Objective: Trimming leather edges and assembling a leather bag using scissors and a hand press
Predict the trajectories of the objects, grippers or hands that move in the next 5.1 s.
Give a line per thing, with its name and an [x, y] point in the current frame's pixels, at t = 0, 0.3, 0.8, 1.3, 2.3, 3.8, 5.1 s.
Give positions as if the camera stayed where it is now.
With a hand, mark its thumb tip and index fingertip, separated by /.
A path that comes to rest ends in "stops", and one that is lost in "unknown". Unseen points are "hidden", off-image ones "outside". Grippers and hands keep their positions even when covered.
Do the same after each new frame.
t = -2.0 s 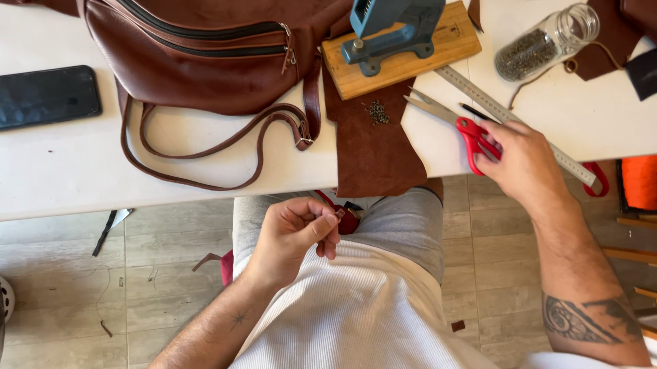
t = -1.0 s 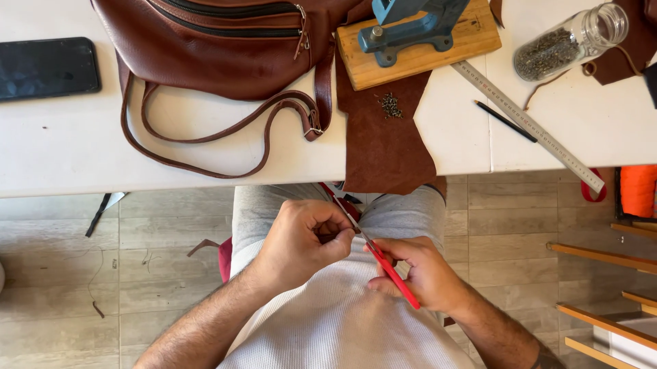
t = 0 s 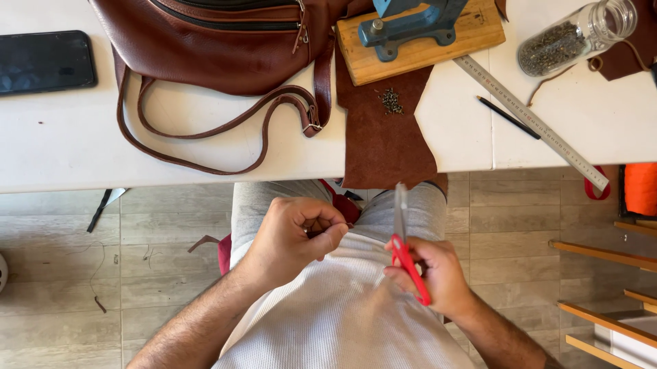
red-handled scissors: [399, 246] [425, 228] [426, 219] [422, 225] [495, 147] [480, 128] [480, 128]
small brown leather strip: [344, 225] [370, 246] [360, 240] [364, 235] [333, 200] [379, 191] [345, 85]
left hand: [346, 227]/[338, 240] [372, 246]/[360, 246] [370, 263]/[364, 223] [363, 237]/[359, 227] [323, 203]/[324, 203] [358, 179]/[348, 206] [297, 27]/[316, 1]
right hand: [381, 271]/[386, 254] [396, 268]/[395, 227] [388, 252]/[393, 214] [384, 251]/[397, 214] [503, 187]/[508, 154] [365, 195]/[367, 188] [353, 100]/[345, 91]

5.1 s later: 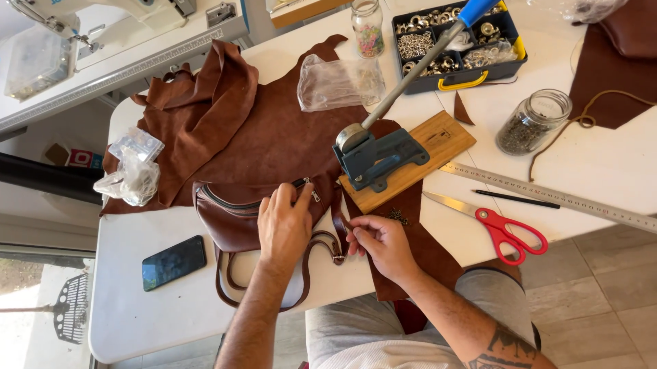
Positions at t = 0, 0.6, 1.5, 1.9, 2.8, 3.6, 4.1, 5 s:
small brown leather strip: [346, 224] [330, 214] [317, 212] [315, 215] [306, 214] [308, 212] [304, 213] [300, 214]
brown leather zippered bag with strap: [251, 213] [245, 214] [237, 222] [235, 225] [232, 226] [241, 226] [240, 227] [235, 229]
left hand: [302, 204]/[309, 187] [308, 195]/[304, 196] [311, 207]/[306, 206] [310, 212]/[306, 212] [302, 211]/[297, 218] [306, 219]/[299, 218] [297, 215]/[297, 218] [296, 212]/[293, 207]
right hand: [355, 232]/[348, 228] [335, 219]/[330, 212] [321, 214]/[319, 211] [319, 217]/[314, 216] [311, 213]/[311, 211] [312, 214]/[307, 213] [306, 215]/[298, 202] [307, 211]/[299, 206]

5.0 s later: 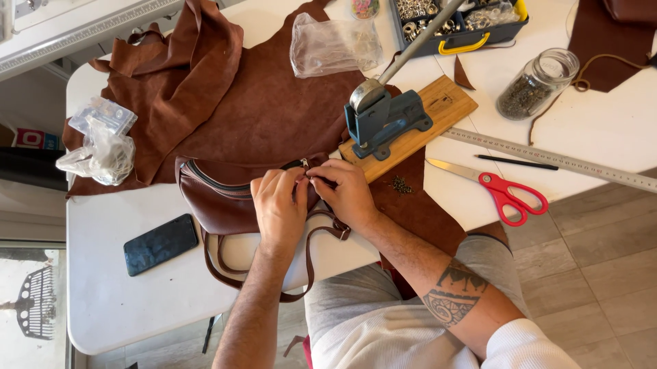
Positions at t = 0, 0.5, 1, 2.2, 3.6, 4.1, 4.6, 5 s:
small brown leather strip: [308, 178] [302, 180] [321, 197] [323, 194] [324, 198] stops
left hand: [305, 176]/[303, 170] [289, 183]/[289, 180] [327, 209]/[330, 207] [320, 180]/[320, 189] [313, 209]/[303, 214] [321, 204]/[304, 206] [321, 207]/[303, 211] [323, 205]/[304, 212]
right hand: [314, 176]/[306, 170] [318, 179]/[312, 169] [331, 202]/[325, 196] [325, 199]/[323, 199] [327, 202]/[336, 199] [329, 171]/[327, 177] [320, 186]/[321, 183] [329, 215]/[331, 205]

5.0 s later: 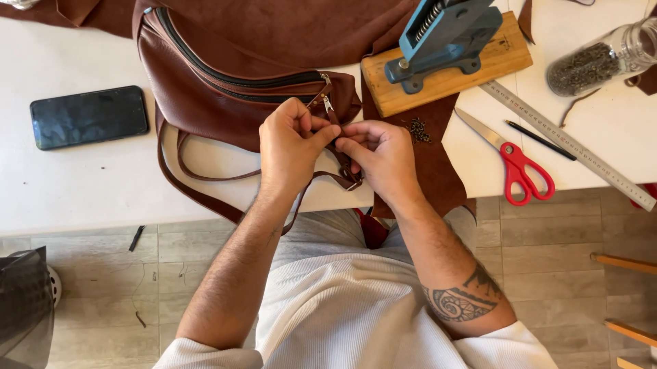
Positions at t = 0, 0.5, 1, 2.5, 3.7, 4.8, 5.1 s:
small brown leather strip: [334, 122] [337, 126] [331, 129] [333, 132] [372, 137] [371, 125] [375, 120]
brown leather zippered bag with strap: [236, 92] [237, 91] [244, 90] [246, 96] [251, 87] [243, 90] [243, 92]
left hand: [334, 130]/[311, 132] [319, 111]/[311, 88] [307, 116]/[305, 120] [332, 141]/[315, 134] [348, 121]/[356, 124] [365, 122]/[358, 116] [367, 119]/[360, 110]
right hand: [338, 144]/[341, 132] [338, 144]/[335, 142] [332, 147]/[328, 144] [339, 158]/[336, 156] [371, 138]/[371, 139] [524, 188]/[533, 163] [523, 193]/[536, 156]

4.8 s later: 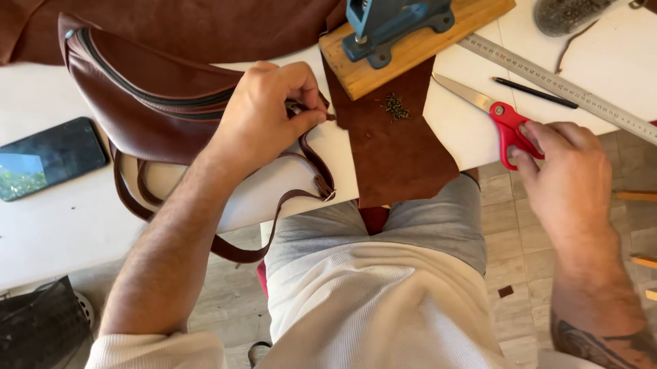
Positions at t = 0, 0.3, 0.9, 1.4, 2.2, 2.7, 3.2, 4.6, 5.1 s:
red-handled scissors: [500, 112] [500, 112] [387, 154] [358, 135] [370, 142] [510, 133] [515, 106] [500, 102] [500, 102]
small brown leather strip: [326, 117] [329, 110] [317, 107] [310, 109] [313, 106] hidden hidden hidden hidden
brown leather zippered bag with strap: [169, 108] [171, 106] [180, 111] [175, 112] [171, 108] [134, 83] [137, 72] hidden hidden
left hand: [320, 114]/[309, 110] [321, 110]/[308, 103] [309, 109]/[284, 104] [310, 112]/[273, 118] [310, 107]/[267, 115] [276, 57]/[244, 53] [296, 35]/[280, 20] unknown
right hand: [516, 151]/[523, 122] [516, 156]/[526, 112] [366, 209]/[390, 149] [343, 168]/[356, 128] [360, 169]/[371, 147] [514, 174]/[526, 130] [531, 144]/[536, 118] outside outside

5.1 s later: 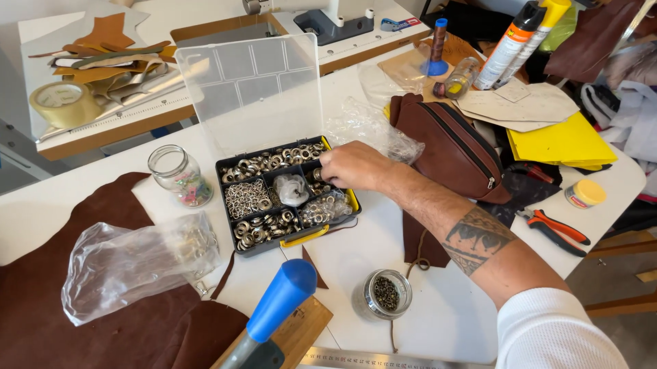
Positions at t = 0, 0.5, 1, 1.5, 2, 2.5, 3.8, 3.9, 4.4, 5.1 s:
small metal press die: hidden hidden hidden [430, 260] outside outside hidden hidden outside outside
right hand: [335, 180]/[330, 182] [326, 172]/[325, 175] [325, 183]/[316, 178] [436, 274]/[422, 257] outside outside outside outside outside outside

